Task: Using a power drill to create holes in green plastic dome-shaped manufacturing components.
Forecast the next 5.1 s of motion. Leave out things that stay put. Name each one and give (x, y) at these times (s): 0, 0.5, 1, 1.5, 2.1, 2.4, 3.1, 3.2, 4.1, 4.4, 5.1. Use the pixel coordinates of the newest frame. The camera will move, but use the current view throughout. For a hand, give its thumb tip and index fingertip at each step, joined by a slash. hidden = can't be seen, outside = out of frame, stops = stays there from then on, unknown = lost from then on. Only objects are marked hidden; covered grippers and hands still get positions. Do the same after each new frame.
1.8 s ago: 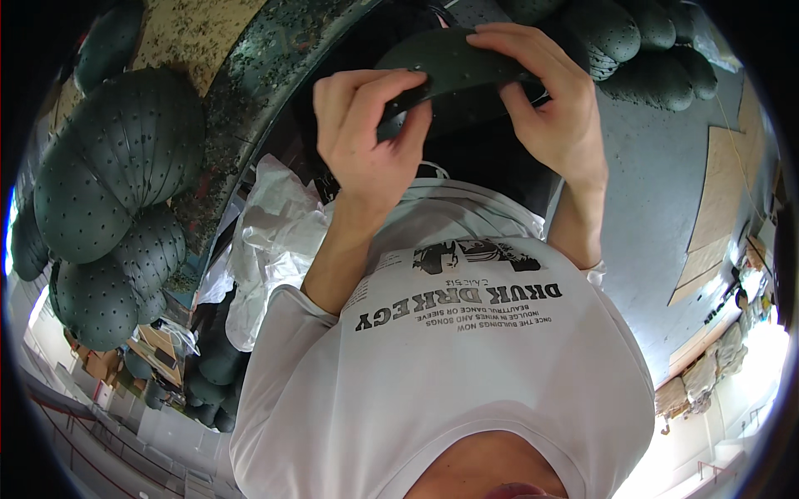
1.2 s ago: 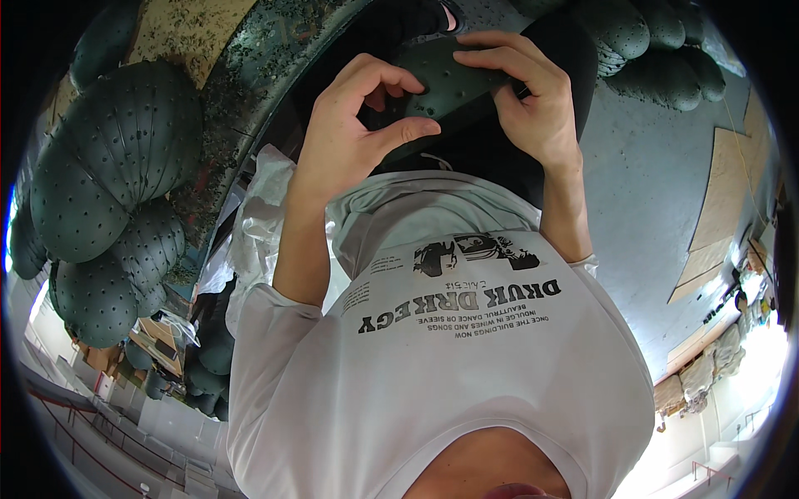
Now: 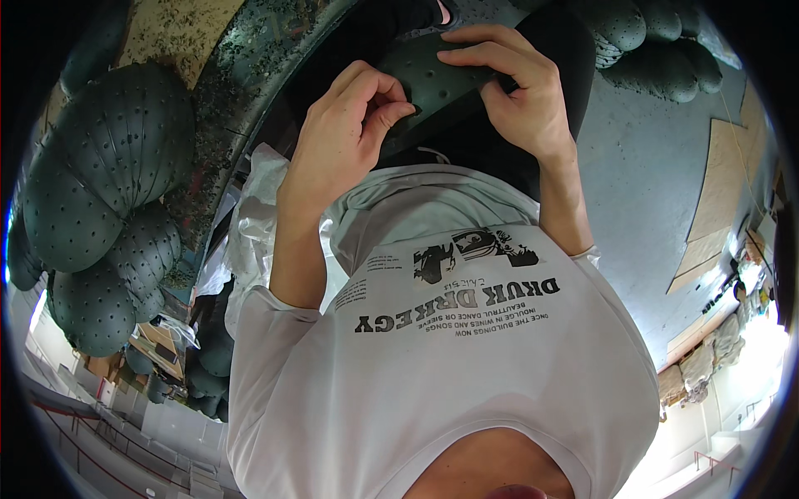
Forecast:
green perforated plastic dome: (431, 85) (437, 82) (446, 81) (440, 80) (426, 79) (452, 92) (586, 108) (582, 104) (571, 105) (571, 102) (572, 110)
left hand: (405, 106)/(394, 99) (413, 102)/(405, 98) (430, 112)/(426, 105) (426, 115)/(420, 109) (399, 117)/(389, 106) (418, 159)/(401, 145) (499, 153)/(486, 147) (493, 149)/(484, 139) (475, 146)/(463, 143) (479, 142)/(463, 143) (470, 115)/(453, 115)
right hand: (501, 80)/(447, 53) (505, 79)/(453, 50) (487, 55)/(459, 42) (446, 46)/(443, 35) (514, 87)/(501, 110) (427, 111)/(413, 133) (520, 137)/(531, 116) (511, 135)/(524, 116) (493, 127)/(495, 104) (494, 124)/(506, 106) (499, 133)/(502, 115)

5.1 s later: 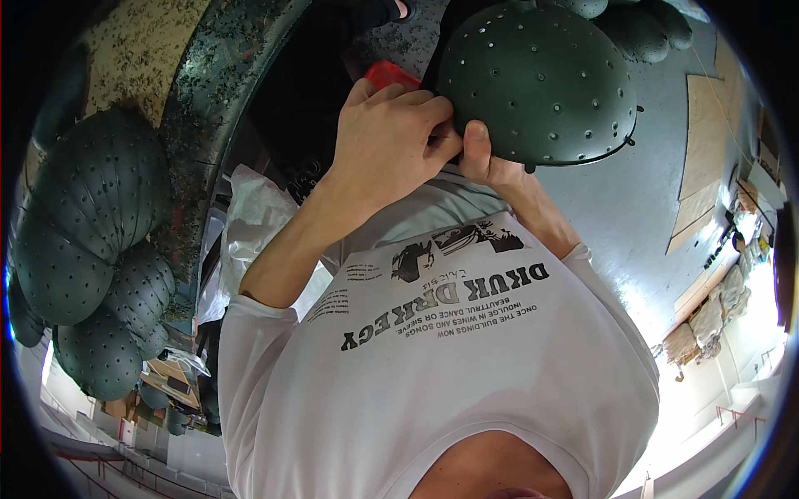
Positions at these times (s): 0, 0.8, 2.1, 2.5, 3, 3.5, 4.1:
green perforated plastic dome: (537, 85) (561, 86) (251, 105) (294, 102) (306, 66) (303, 52) (286, 51)
left hand: (432, 108)/(415, 110) (425, 157)/(424, 139) (260, 232)/(249, 174) (254, 211)/(253, 151) (282, 179)/(289, 155) (302, 170)/(304, 157) (308, 169)/(307, 164)
right hand: (466, 120)/(465, 102) (574, 127)/(546, 83) (367, 198)/(346, 145) (434, 96)/(410, 120) (449, 70)/(431, 93) (435, 47)/(410, 57) (414, 30)/(401, 42)

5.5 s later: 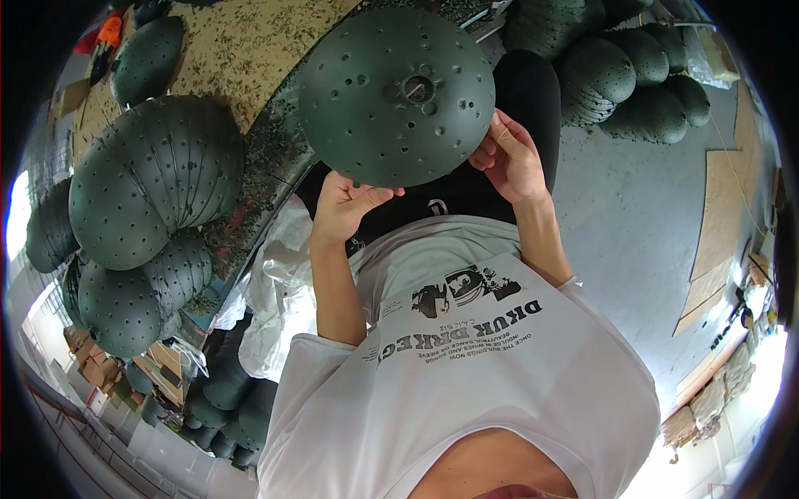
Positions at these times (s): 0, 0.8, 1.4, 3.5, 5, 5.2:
green perforated plastic dome: (397, 97) (380, 86) (349, 68) (317, 43) (316, 51) (319, 51)
yellow and black cordless drill: outside outside outside (495, 183) (460, 191) (460, 191)
left hand: (388, 192)/(389, 178) (352, 173)/(357, 161) (324, 148)/(331, 132) outside stops
right hand: (496, 113)/(478, 122) (478, 112)/(461, 119) (447, 81)/(433, 84) (465, 190)/(465, 162) (442, 206)/(453, 174) (439, 202)/(451, 173)

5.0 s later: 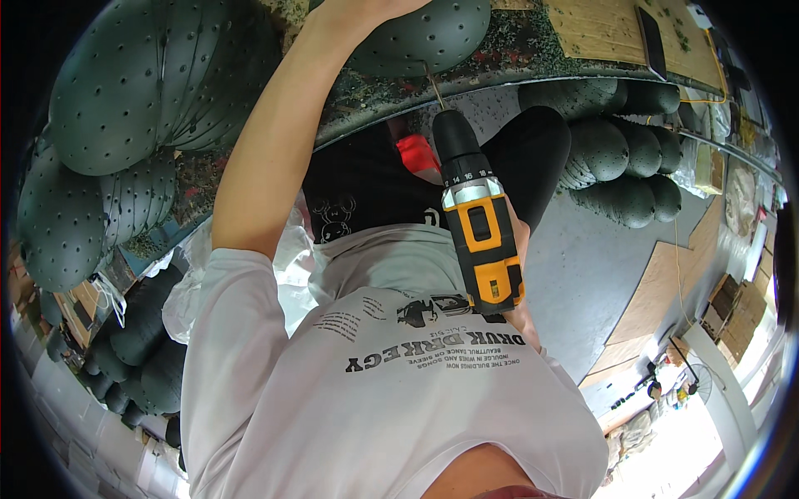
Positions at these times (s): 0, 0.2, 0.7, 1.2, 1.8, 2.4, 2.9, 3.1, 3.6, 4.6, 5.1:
green perforated plastic dome: (418, 30) (422, 31) (424, 38) (432, 38) (434, 23) (423, 13) (429, 18) (426, 18) (431, 28) (424, 25) (423, 9)
yellow and black cordless drill: (478, 218) (481, 219) (485, 200) (511, 232) (514, 229) (497, 214) (505, 192) (506, 193) (505, 193) (523, 226) (509, 277)
right hand: (455, 225)/(474, 200) (455, 221)/(475, 199) (462, 214)/(477, 199) (476, 244)/(483, 232) (478, 240)/(487, 233) (470, 229)/(484, 213) (471, 211)/(485, 187) (470, 210)/(487, 182) (465, 206)/(482, 180) (478, 228)/(484, 218) (461, 287)/(477, 276)

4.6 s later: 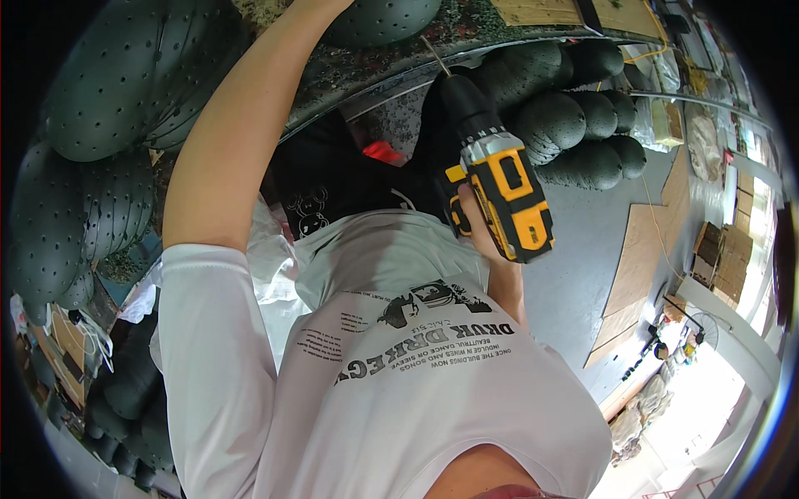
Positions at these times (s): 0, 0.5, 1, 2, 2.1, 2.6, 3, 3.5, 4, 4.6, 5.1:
green perforated plastic dome: (381, 15) (375, 0) outside (385, 5) (384, 4) (386, 5) (387, 6) (386, 2) outside (385, 8) (385, 6)
yellow and black cordless drill: (502, 178) (503, 230) (509, 204) (482, 162) (482, 158) (478, 156) (464, 155) (462, 137) (456, 121) (460, 137) (549, 179)
right hand: (460, 188)/(463, 175) (455, 243)/(469, 227) (462, 217)/(471, 202) (447, 177)/(446, 166) (446, 170)/(447, 158) (442, 171)/(455, 144) (444, 162)/(463, 148) (446, 160)/(458, 131) (439, 149)/(463, 118) (444, 169)/(464, 140) (518, 192)/(515, 164)

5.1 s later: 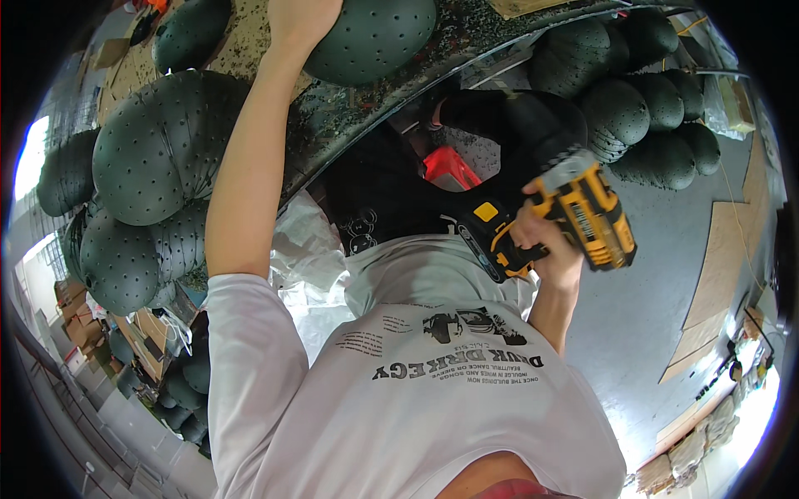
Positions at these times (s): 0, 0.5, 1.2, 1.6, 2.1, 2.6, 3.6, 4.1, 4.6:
green perforated plastic dome: (372, 34) (362, 26) (347, 11) outside outside outside outside (375, 20) (362, 25)
yellow and black cordless drill: (572, 200) (590, 197) (592, 196) (594, 194) (594, 191) (593, 190) (593, 190) (593, 191) (571, 190)
left hand: outside (324, 99)/(348, 93) (335, 47)/(346, 54) (317, 10)/(332, 3) (291, 5)/outside outside (279, 1)/outside (284, 24)/(302, 16) (284, 21)/(274, 18)
right hand: (533, 218)/(533, 185) (586, 202)/(575, 178) (589, 202)/(580, 179) (590, 202)/(580, 178) (591, 201)/(579, 177) (590, 199)/(579, 178) (589, 200)/(577, 178) (587, 198)/(576, 177) (539, 207)/(536, 178)

